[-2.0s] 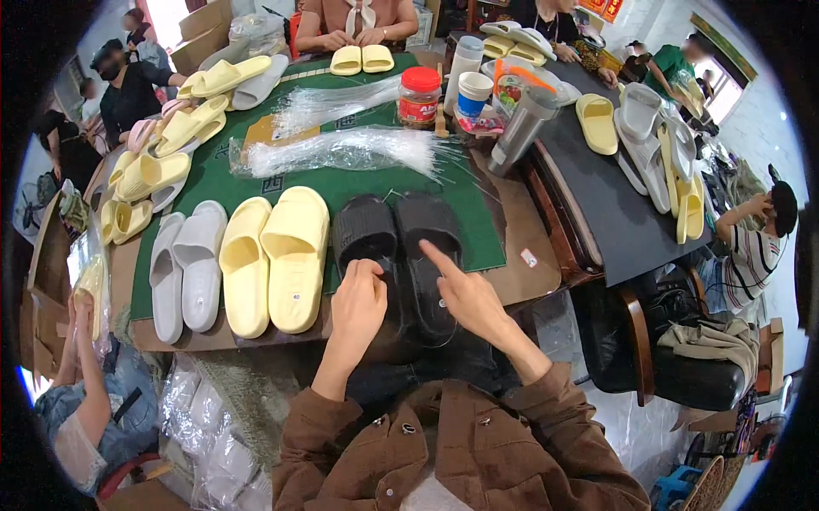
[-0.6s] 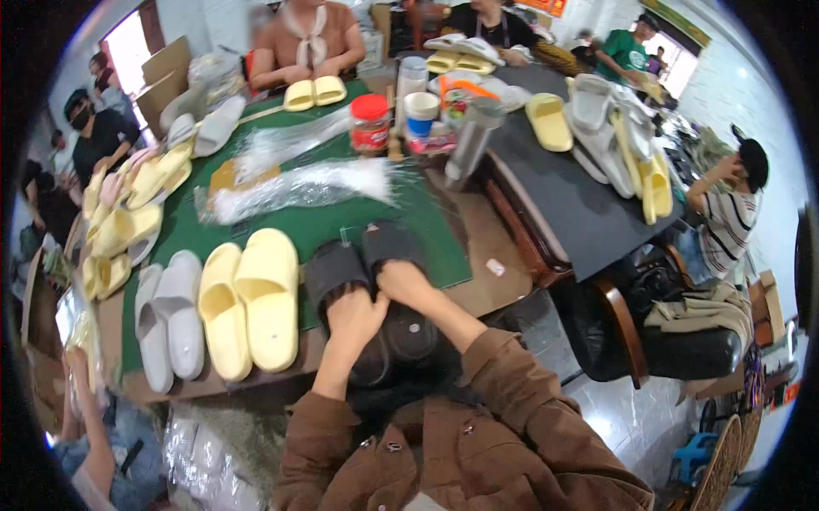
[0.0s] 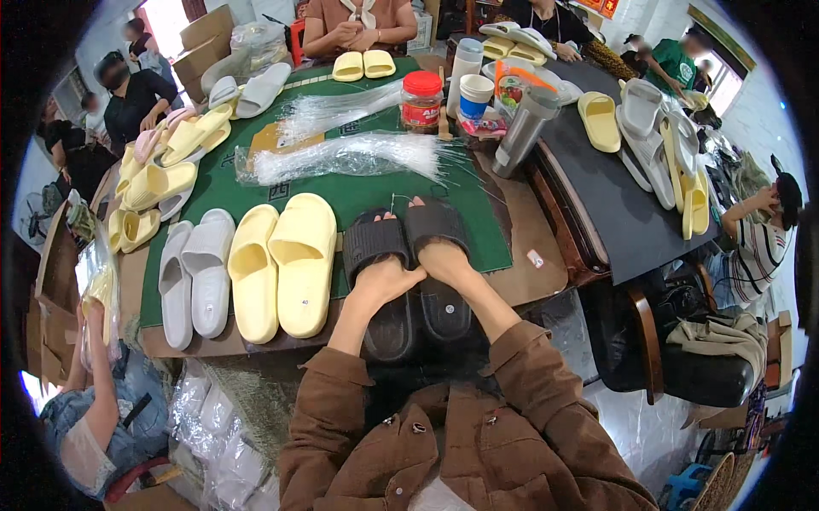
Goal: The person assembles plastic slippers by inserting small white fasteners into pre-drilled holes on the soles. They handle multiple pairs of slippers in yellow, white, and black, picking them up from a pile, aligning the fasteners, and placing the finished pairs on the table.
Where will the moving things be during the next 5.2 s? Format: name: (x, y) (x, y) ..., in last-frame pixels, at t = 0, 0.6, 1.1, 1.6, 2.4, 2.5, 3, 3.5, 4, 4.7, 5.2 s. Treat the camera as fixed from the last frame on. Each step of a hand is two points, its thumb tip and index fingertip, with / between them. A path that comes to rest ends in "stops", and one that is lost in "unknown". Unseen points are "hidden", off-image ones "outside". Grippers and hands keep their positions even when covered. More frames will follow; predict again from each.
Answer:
left hand: (426, 269)/(393, 234) (424, 270)/(386, 232) (426, 267)/(390, 244) (432, 263)/(395, 240) (416, 274)/(389, 267) (418, 287)/(391, 261) (445, 273)/(444, 262) (496, 485)/(609, 423) (519, 491)/(611, 424) (396, 204)/(389, 203) (393, 208)/(393, 208)
right hand: (419, 250)/(410, 216) (421, 259)/(425, 256) (423, 255)/(426, 253) (395, 193)/(399, 190) (379, 204)/(390, 207) (380, 202)/(391, 205) (386, 206)/(396, 210) (383, 206)/(392, 211) (387, 201)/(396, 209) (399, 181)/(400, 192) (439, 159)/(431, 169)

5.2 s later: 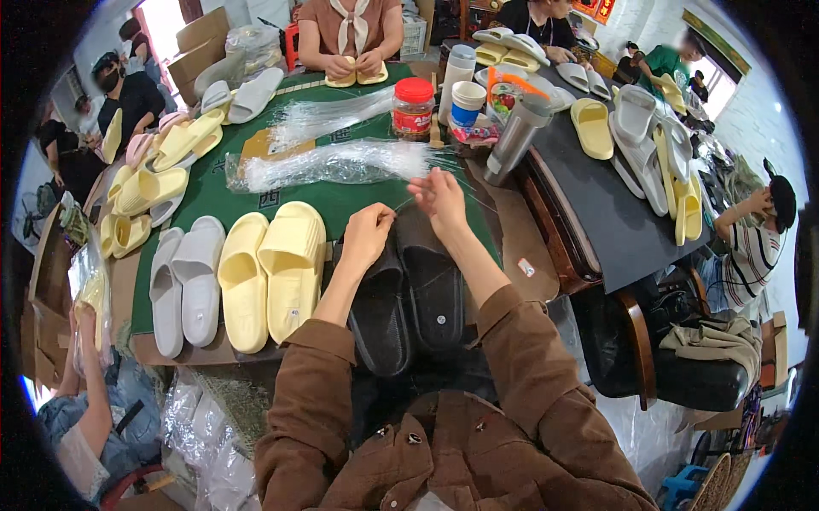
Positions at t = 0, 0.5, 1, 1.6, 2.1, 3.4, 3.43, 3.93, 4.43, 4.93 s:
thin white plastic fastener: hidden hidden hidden (435, 489) (428, 490) (457, 228) (455, 231) (419, 366) (450, 364) (448, 365)
left hand: (389, 215)/(389, 215) (392, 217)/(397, 211) (387, 213)/(391, 212) (403, 217)/(400, 210) (396, 216)/(400, 216) (391, 220)/(393, 212) (392, 220)/(394, 212) (374, 211)/(377, 205) (379, 210)/(378, 208) (366, 209)/(367, 207)
right hand: (437, 166)/(428, 176) (577, 156)/(564, 162) (679, 221)/(678, 193) outside outside (447, 178)/(437, 181) (442, 181)/(433, 184) (391, 210)/(393, 211) (394, 208)/(394, 207) (398, 206)/(399, 206)

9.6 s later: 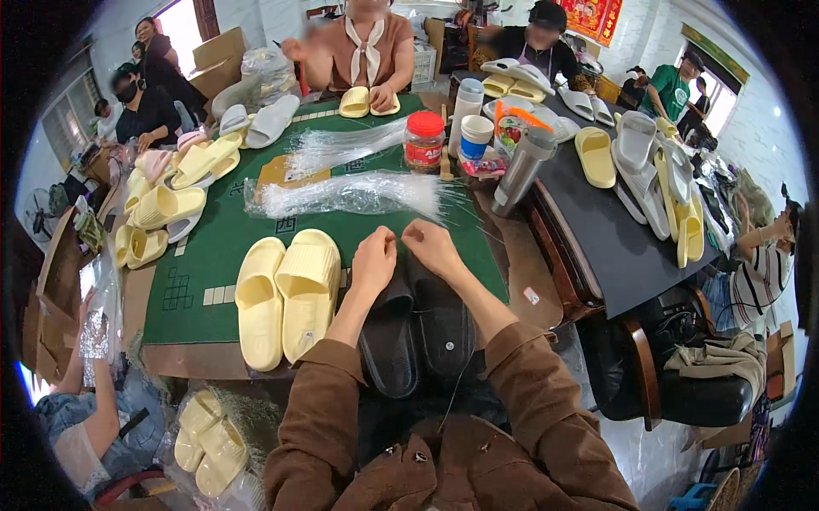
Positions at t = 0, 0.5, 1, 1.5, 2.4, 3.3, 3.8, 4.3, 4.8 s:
thin white plastic fastener: (398, 238) (402, 239) (401, 239) (402, 238) (404, 239) (402, 239) (409, 238) (414, 232) (411, 231)
thin white plastic fastener: (453, 393) (455, 389) (456, 396) (454, 394) (455, 394) (465, 392) (468, 387) (472, 386) (442, 407)
left hand: (392, 240)/(389, 238) (390, 242)/(390, 240) (393, 244)/(393, 241) (385, 239)/(386, 237) (395, 241)/(395, 239) (401, 242)/(394, 219) (396, 244)/(395, 241) (400, 242)/(398, 240) (415, 335)/(415, 306)
right hand: (405, 238)/(407, 236) (410, 237)/(411, 235) (412, 239)/(410, 237) (419, 235)/(414, 234) (414, 235)/(416, 234) (408, 237)/(409, 232) (416, 230)/(419, 219) (429, 227)/(429, 226) (427, 224)/(425, 223)

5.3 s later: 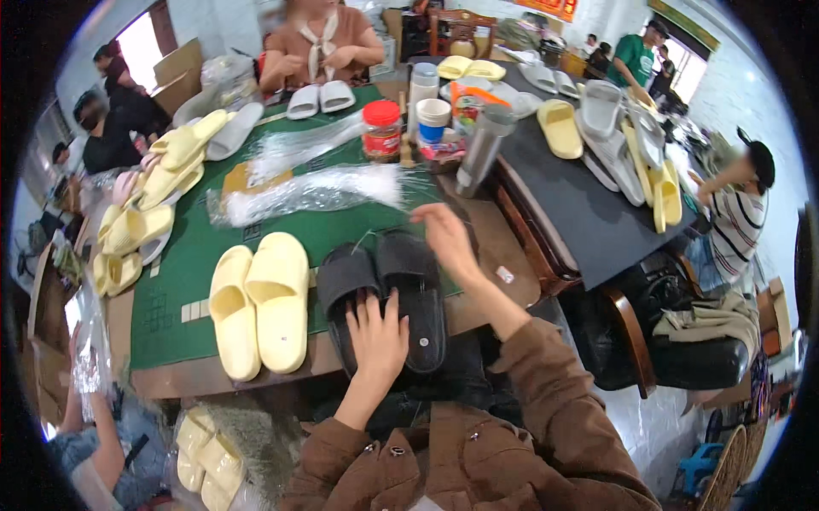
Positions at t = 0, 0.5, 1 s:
black slipper (left foot): (352, 313) (294, 315) (176, 319)
black slipper (right foot): (412, 300) (350, 305) (210, 312)
thin white plastic fastener: (469, 329) (508, 251) (492, 270)
left hand: (403, 319)/(392, 291) (329, 322)/(324, 297) (189, 329)/(184, 305)
right hand: (428, 215)/(416, 214) (542, 204)/(524, 201) (625, 176)/(614, 175)

